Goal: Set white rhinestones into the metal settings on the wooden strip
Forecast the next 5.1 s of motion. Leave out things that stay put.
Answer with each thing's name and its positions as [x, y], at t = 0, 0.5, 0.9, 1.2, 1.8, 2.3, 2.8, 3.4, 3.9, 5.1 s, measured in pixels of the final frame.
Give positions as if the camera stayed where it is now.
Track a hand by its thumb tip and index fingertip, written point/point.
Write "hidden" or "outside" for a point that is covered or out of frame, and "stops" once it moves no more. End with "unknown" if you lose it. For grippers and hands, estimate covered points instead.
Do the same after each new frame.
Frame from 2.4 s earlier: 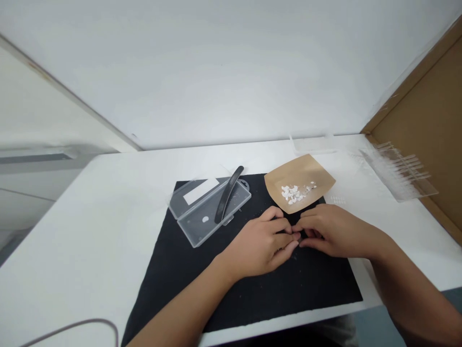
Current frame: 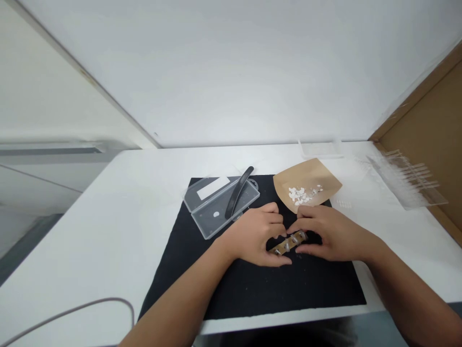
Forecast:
curved black nail file: [238, 191] [238, 191] [238, 191] [238, 191] [238, 191] [238, 191] [238, 191] [241, 181] [238, 185] [232, 173]
left hand: [293, 264]/[280, 244] [294, 260]/[287, 239] [280, 215]/[284, 211] [281, 214]/[283, 212] [269, 202]/[275, 201] [259, 205]/[276, 203] [258, 205]/[272, 204] [236, 194]/[241, 185] [237, 194]/[233, 194] [235, 177]/[230, 173]
right hand: [301, 249]/[292, 237] [301, 249]/[296, 239] [291, 254]/[287, 241] [289, 257]/[287, 239] [274, 266]/[269, 251] [359, 168]/[357, 173] [348, 186]/[356, 188] [334, 186]/[332, 186] [330, 189]/[329, 189] [411, 172]/[410, 169]

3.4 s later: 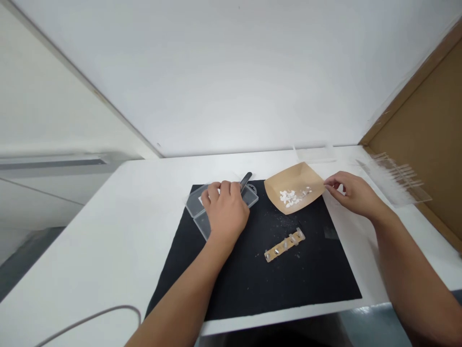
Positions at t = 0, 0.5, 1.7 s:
curved black nail file: [240, 185] [236, 189] [230, 179]
left hand: [235, 198]/[240, 189] [236, 199]/[233, 199] [234, 182]/[230, 179]
right hand: [327, 187]/[325, 188] [323, 190]/[323, 190] [396, 172]/[397, 169]

